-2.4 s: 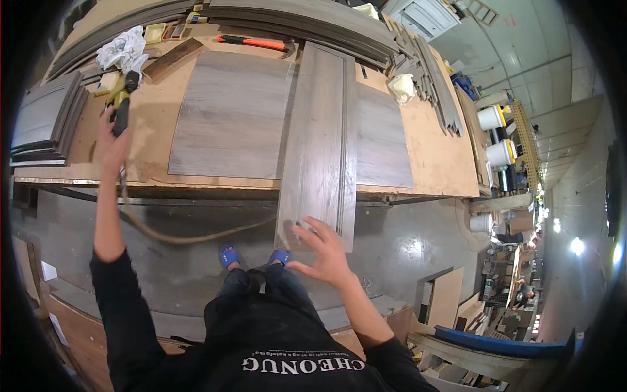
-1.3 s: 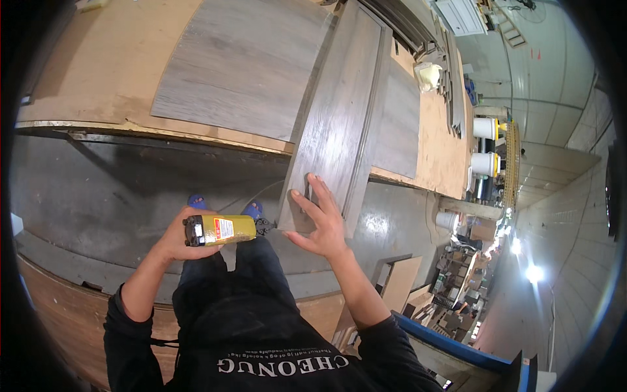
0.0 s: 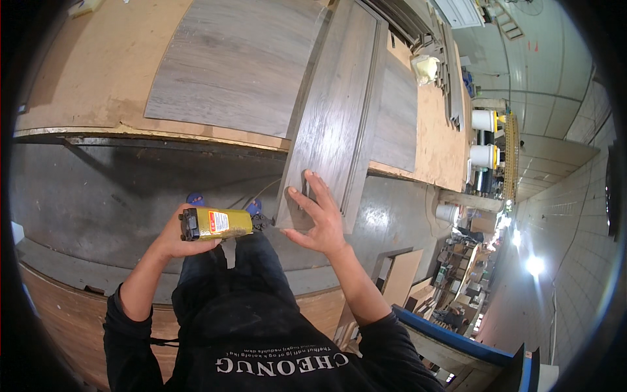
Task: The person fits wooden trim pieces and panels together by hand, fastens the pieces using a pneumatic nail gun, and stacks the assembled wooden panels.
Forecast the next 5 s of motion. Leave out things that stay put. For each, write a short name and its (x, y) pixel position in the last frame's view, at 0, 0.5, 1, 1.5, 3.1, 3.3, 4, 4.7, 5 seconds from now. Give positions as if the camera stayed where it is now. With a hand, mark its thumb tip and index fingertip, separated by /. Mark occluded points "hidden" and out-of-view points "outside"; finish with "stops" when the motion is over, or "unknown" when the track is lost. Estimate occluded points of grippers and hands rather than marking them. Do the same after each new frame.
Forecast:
yellow pneumatic nail gun: (221, 223) (223, 223) (224, 223) (122, 161) (85, 56) stops
long gray framed wooden panel: hidden (336, 112) (336, 115) (345, 107) (329, 119) (328, 99) (296, 129) (284, 137) (284, 131)
left hand: (215, 247)/(213, 218) (218, 244)/(215, 215) (219, 247)/(209, 214) (127, 183)/(113, 151) (179, 242)/(164, 229) (206, 258)/(188, 247) (216, 223)/(204, 205) (229, 213)/(214, 207) (226, 209)/(210, 205)

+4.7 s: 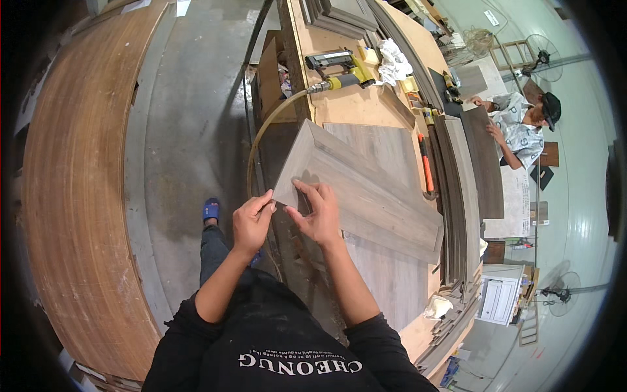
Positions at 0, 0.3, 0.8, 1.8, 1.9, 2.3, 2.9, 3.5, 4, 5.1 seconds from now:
yellow pneumatic nail gun: (342, 70) (342, 70) (342, 70) (342, 70) (342, 70) (342, 70) (342, 70) (342, 70) (292, 62) (241, 164)
long gray framed wooden panel: (364, 198) (367, 196) (374, 190) (384, 173) (385, 174) (390, 174) (388, 176) (392, 171) (391, 170) (366, 153)
left hand: (270, 205)/(271, 191) (273, 201)/(272, 187) (276, 197)/(274, 180) (271, 191)/(271, 182) (272, 192)/(268, 183) (274, 189)/(278, 169) (268, 199)/(279, 163) (328, 90)/(345, 71) (282, 73)/(284, 65) (228, 184)/(237, 175)
right hand: (291, 211)/(298, 182) (290, 205)/(298, 178) (292, 198)/(304, 175) (286, 198)/(299, 174) (286, 197)/(299, 173) (287, 196)/(305, 164) (283, 198)/(311, 164) (280, 199)/(294, 167) (283, 200)/(297, 166) (291, 206)/(303, 174)

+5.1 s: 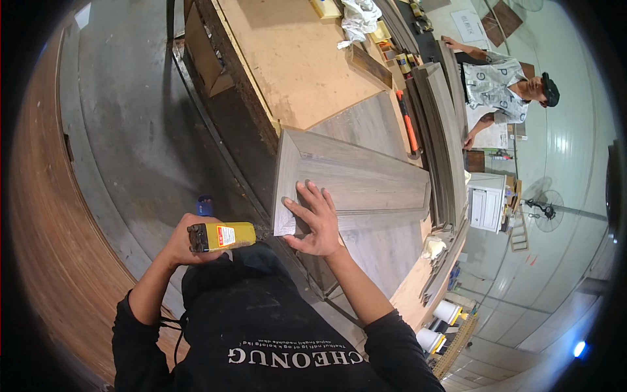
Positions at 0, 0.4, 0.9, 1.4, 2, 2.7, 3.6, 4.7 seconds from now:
yellow pneumatic nail gun: (225, 236) (225, 237) (226, 239) (225, 234) (290, 43) (295, 48) stops
long gray framed wooden panel: (358, 184) (357, 183) (357, 185) (364, 187) (358, 185) (371, 224) (371, 242) (380, 235)
left hand: (222, 254)/(223, 234) (221, 253)/(222, 234) (223, 256)/(224, 237) (219, 251)/(219, 230) (300, 102)/(300, 85) (291, 263)/(295, 248) (284, 287)/(288, 271) (300, 158)/(301, 149)
right hand: (287, 237)/(287, 201) (287, 235)/(287, 200) (288, 237)/(287, 201) (284, 236)/(284, 199) (337, 225)/(363, 216) (365, 239)/(382, 236) (298, 297)/(316, 281) (299, 299)/(314, 283)

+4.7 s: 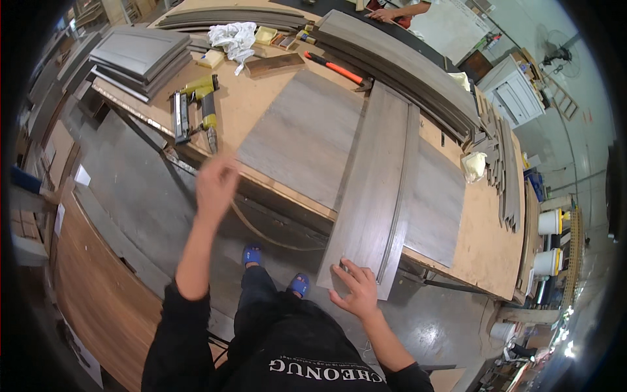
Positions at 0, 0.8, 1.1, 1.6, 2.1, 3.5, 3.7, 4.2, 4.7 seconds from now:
yellow pneumatic nail gun: (197, 104) (231, 223) (269, 284) (274, 284) (275, 286) hidden hidden hidden hidden
long gray framed wooden panel: (377, 186) (380, 186) (376, 184) (374, 189) (372, 190) (388, 228) (399, 233) (395, 221) (389, 205)
left hand: (236, 170)/(234, 163) (222, 238)/(220, 208) (260, 298)/(270, 275) (267, 297)/(273, 279) (268, 299)/(277, 283) (259, 94)/(259, 82) (314, 127)/(309, 114) (299, 118)/(294, 116) (231, 100)/(230, 104)
right hand: (333, 290)/(335, 268) (334, 294)/(336, 270) (334, 297)/(336, 273) (336, 296)/(338, 272) (336, 296)/(338, 273) (394, 321)/(396, 324) (420, 320)/(421, 320) (427, 297)/(430, 293) (451, 268)/(452, 261)

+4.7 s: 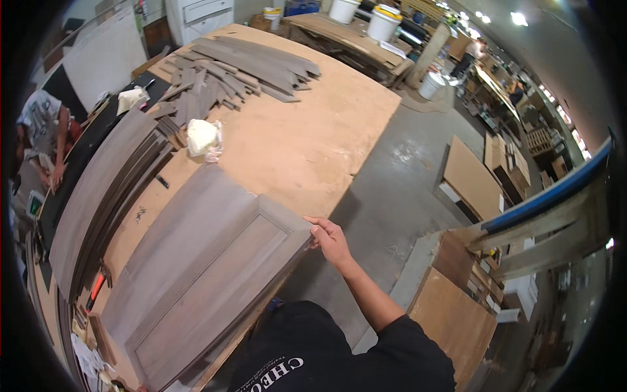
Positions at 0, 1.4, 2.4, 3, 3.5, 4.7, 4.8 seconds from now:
long gray framed wooden panel: (216, 294) (162, 305) (185, 310) (188, 309) (172, 330) (165, 333) (166, 334)
left hand: (136, 387)/(138, 384) outside (143, 366)/(146, 371) (151, 371)/(155, 374) (179, 389)/(176, 387) (175, 364)/(175, 381) (176, 365)/(175, 381)
right hand: (311, 229)/(304, 219) (252, 188)/(243, 179) (244, 195)/(247, 179) (249, 192)/(252, 185) (154, 242)/(146, 231) (128, 323)/(123, 313) (130, 323)/(124, 314)

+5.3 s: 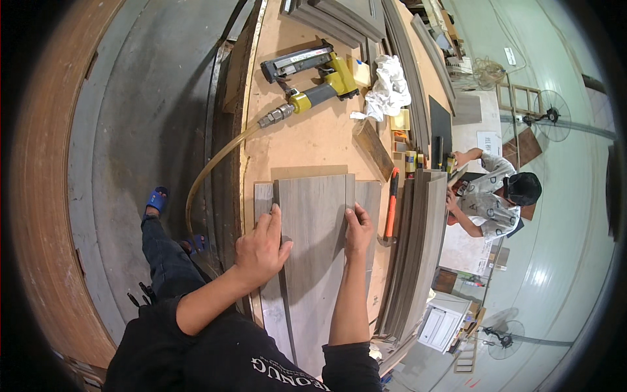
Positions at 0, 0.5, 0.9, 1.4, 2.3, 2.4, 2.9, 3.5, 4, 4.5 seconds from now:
long gray framed wooden panel: (317, 272) (314, 265) (315, 316) (312, 306) (304, 301) (301, 297) (300, 294) (307, 294) (306, 286) (315, 285)
left hand: (288, 246)/(275, 207) (264, 232)/(260, 199) (337, 294)/(348, 288) (346, 294)/(345, 288) (347, 199)/(362, 194) (331, 146)/(342, 132) (295, 131)/(289, 129) (305, 144)/(300, 139) (308, 160)/(305, 155) (268, 200)/(308, 166)
right hand: (347, 210)/(353, 204) (327, 237)/(349, 228) (274, 338)/(295, 338) (293, 340)/(297, 340) (305, 362)/(305, 363) (303, 361)/(302, 361) (301, 364)/(298, 363) (297, 370)/(295, 369) (294, 371)/(291, 370) (330, 288)/(344, 291)

